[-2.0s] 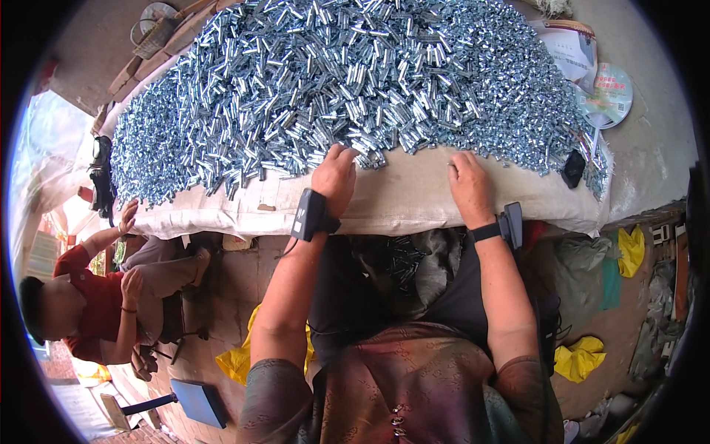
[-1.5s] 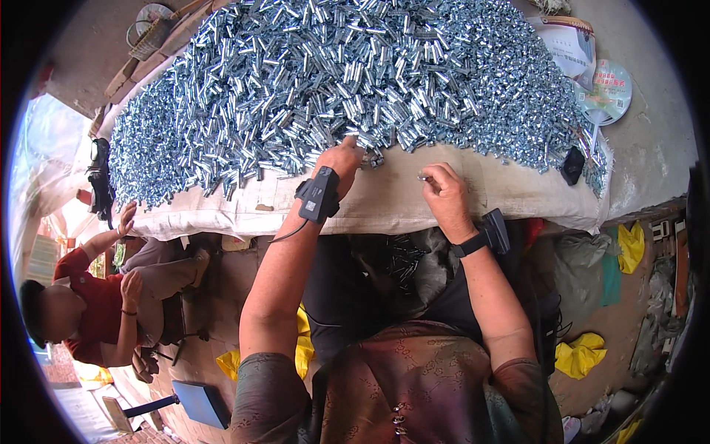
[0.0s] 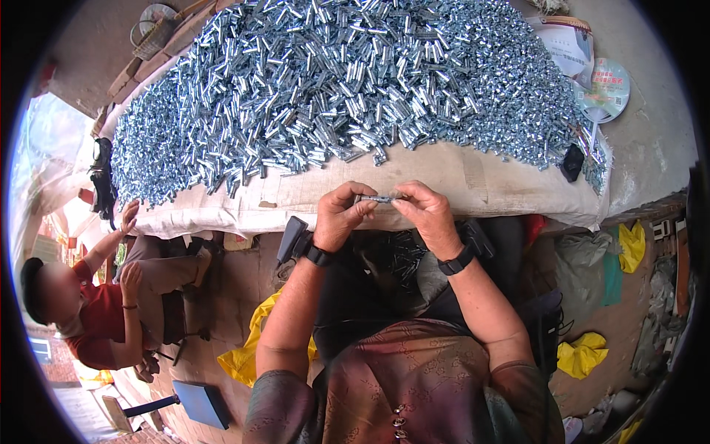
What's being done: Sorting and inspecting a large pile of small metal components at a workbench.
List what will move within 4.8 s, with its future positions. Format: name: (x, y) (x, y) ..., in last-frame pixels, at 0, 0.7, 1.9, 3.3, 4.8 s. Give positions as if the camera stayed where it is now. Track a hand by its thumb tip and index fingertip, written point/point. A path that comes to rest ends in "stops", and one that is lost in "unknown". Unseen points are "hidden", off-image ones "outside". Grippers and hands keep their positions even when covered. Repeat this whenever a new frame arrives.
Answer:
left hand: (374, 203)/(373, 196) (402, 205)/(408, 200) (353, 96)/(338, 68) (347, 118)/(340, 95) (378, 190)/(380, 186)
right hand: (394, 206)/(396, 193) (430, 185)/(428, 177) (441, 156)/(444, 133) (489, 158)/(491, 149) (403, 203)/(401, 195)

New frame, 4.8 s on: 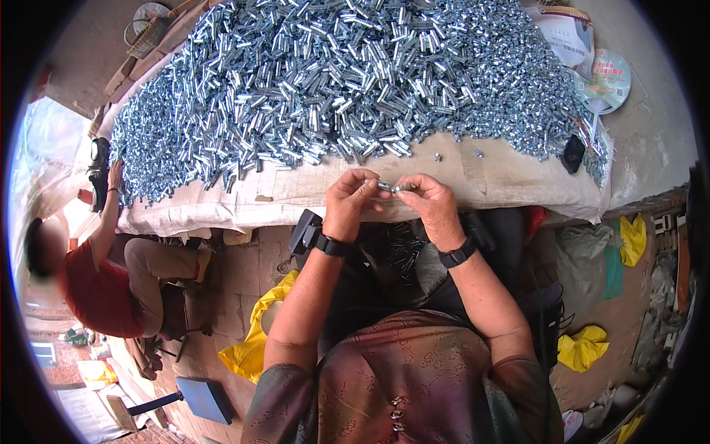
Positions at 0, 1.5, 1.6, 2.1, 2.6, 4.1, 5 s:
small metal cone nut: hidden hidden (435, 169) (404, 187) (403, 191) hidden hidden
silver metal sleeve: hidden hidden hidden hidden hidden (343, 140) (372, 190)
small metal cone nut: hidden hidden hidden hidden hidden (421, 171) (393, 193)
left hand: (374, 182)/(376, 178) (368, 153)/(367, 152) (372, 157)/(371, 155) (381, 196)/(384, 186) (384, 197)/(383, 191) (352, 142)/(351, 133) (373, 190)/(374, 184)
right hand: (400, 194)/(398, 187) (437, 166)/(439, 162) (433, 171)/(435, 165) (405, 194)/(404, 181) (407, 196)/(406, 183) (418, 177)/(414, 167) (397, 198)/(394, 188)

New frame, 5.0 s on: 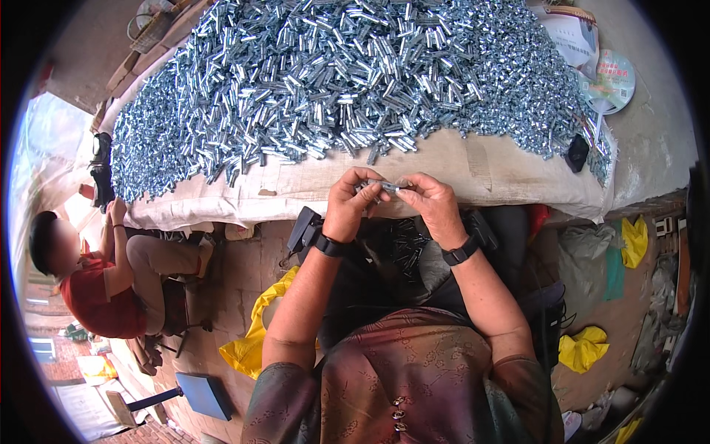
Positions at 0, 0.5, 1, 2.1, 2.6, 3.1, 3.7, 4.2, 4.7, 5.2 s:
silver metal sleeve pieces: hidden hidden hidden (389, 180) (391, 180) (391, 178) (391, 174) (391, 183) (400, 190) (402, 193)
small metal cone nut: hidden hidden hidden hidden hidden hidden hidden (437, 176) (413, 190) (415, 192)
left hand: (378, 185)/(379, 179) (398, 198)/(406, 186) (383, 183)/(378, 173) (388, 181)/(389, 176) (390, 182)/(391, 176) (388, 177)/(388, 171) (385, 171)/(385, 167) (384, 174)/(385, 176) (390, 182)/(392, 185) (392, 185)/(393, 188)
right hand: (401, 194)/(399, 183) (418, 181)/(417, 169) (418, 152)/(418, 147) (479, 130)/(489, 108) (468, 117)/(474, 99) (489, 133)/(493, 120) (492, 155)/(490, 152) (439, 183)/(437, 173) (418, 193)/(416, 180) (420, 196)/(417, 186)

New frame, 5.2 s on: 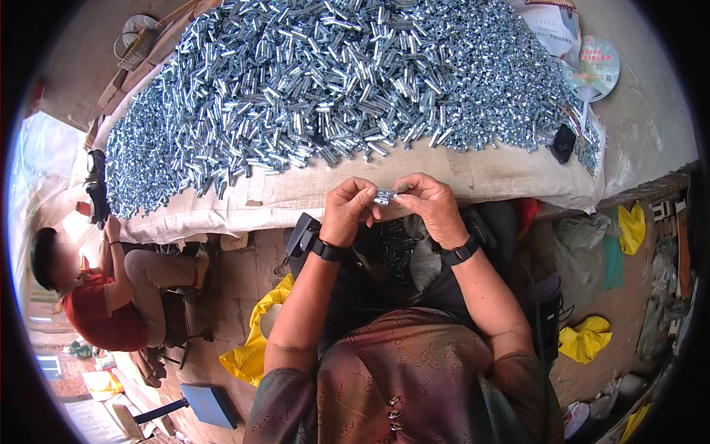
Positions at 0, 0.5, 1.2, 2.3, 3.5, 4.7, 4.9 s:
silver metal sleeve pieces: (383, 196) (389, 223) (380, 189) (386, 193) hidden hidden hidden
left hand: (372, 188)/(374, 192) (383, 213)/(384, 211) (372, 184)/(371, 184) (377, 187)/(375, 187) (371, 161)/(376, 155) (363, 193)/(362, 185) (365, 193)/(364, 184)
right hand: (401, 198)/(398, 188) (402, 226)/(398, 211) (464, 149)/(460, 147) (398, 203)/(398, 195) (406, 152)/(406, 148) (388, 192)/(383, 184) (388, 193)/(384, 185)

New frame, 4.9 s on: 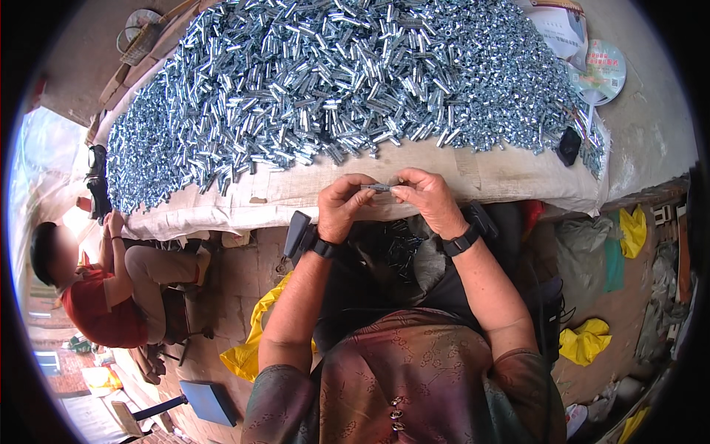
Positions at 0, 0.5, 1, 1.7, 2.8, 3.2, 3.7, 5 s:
silver metal sleeve: hidden hidden hidden (373, 178) (386, 195) hidden hidden hidden
left hand: (371, 192)/(370, 184) (391, 194)/(392, 186) (375, 139)/(374, 136) (367, 186)/(370, 177) (382, 195)/(381, 187) (383, 197)/(387, 191) (333, 155)/(328, 148) (357, 182)/(357, 182)
right hand: (394, 193)/(390, 184) (462, 161)/(465, 152) (471, 147)/(470, 142) (437, 173)/(433, 162) (397, 201)/(395, 191) (464, 156)/(468, 142) (454, 150)/(457, 146) (385, 195)/(384, 184)

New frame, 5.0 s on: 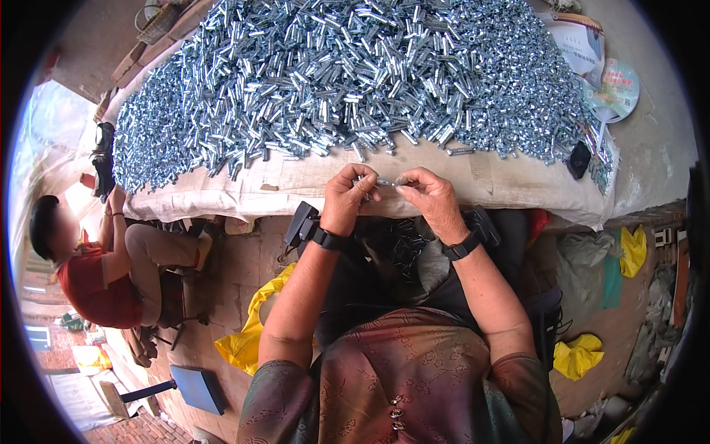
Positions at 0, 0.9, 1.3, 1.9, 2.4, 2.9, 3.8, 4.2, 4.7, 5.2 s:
silver metal sleeve: hidden hidden hidden (380, 178) (389, 185) (394, 184) hidden hidden hidden hidden
left hand: (373, 177)/(373, 176) (404, 210)/(406, 199) (362, 157)/(355, 145) (378, 172)/(376, 167) (379, 175)/(379, 177) (384, 173)/(381, 176) (363, 151)/(367, 142) (381, 155)/(378, 150) (385, 179)/(383, 174) (383, 179)/(383, 168)
right hand: (399, 191)/(399, 181) (453, 156)/(453, 147) (450, 160)/(448, 155) (408, 188)/(407, 177) (402, 195)/(401, 184) (404, 192)/(406, 180) (451, 155)/(450, 143) (459, 153)/(454, 142) (397, 180)/(399, 169) (419, 176)/(421, 168)

